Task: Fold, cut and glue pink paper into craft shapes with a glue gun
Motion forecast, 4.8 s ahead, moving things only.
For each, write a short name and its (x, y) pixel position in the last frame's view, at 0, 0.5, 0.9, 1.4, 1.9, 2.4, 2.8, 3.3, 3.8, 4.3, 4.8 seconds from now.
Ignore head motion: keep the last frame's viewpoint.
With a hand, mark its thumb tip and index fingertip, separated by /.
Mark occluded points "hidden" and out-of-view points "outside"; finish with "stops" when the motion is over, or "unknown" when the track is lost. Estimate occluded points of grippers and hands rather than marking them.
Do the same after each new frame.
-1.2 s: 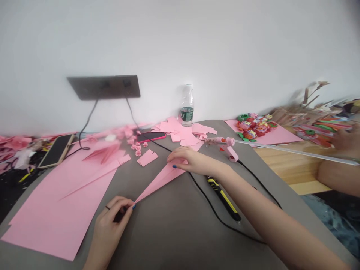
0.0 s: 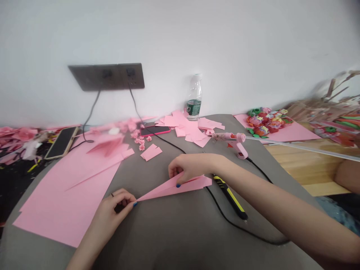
folded pink paper triangle: (170, 187) (171, 189) (170, 190) (171, 190) (171, 190) (172, 190) (172, 193) (172, 193) (172, 192) (180, 189) (180, 190)
left hand: (134, 201)/(134, 207) (134, 202)/(136, 205) (135, 200)/(138, 204) (138, 199)/(141, 202) (136, 201)/(141, 202) (137, 200)/(141, 202) (137, 198)/(145, 202) (134, 199)/(144, 203) stops
right hand: (180, 185)/(175, 182) (180, 182)/(178, 184) (180, 183)/(179, 184) (180, 182)/(180, 183) (179, 182)/(174, 187) (179, 184)/(176, 187) (177, 184)/(180, 193) (181, 189)/(178, 195) (184, 188)/(176, 195) (194, 179)/(190, 183) (189, 186)/(179, 185)

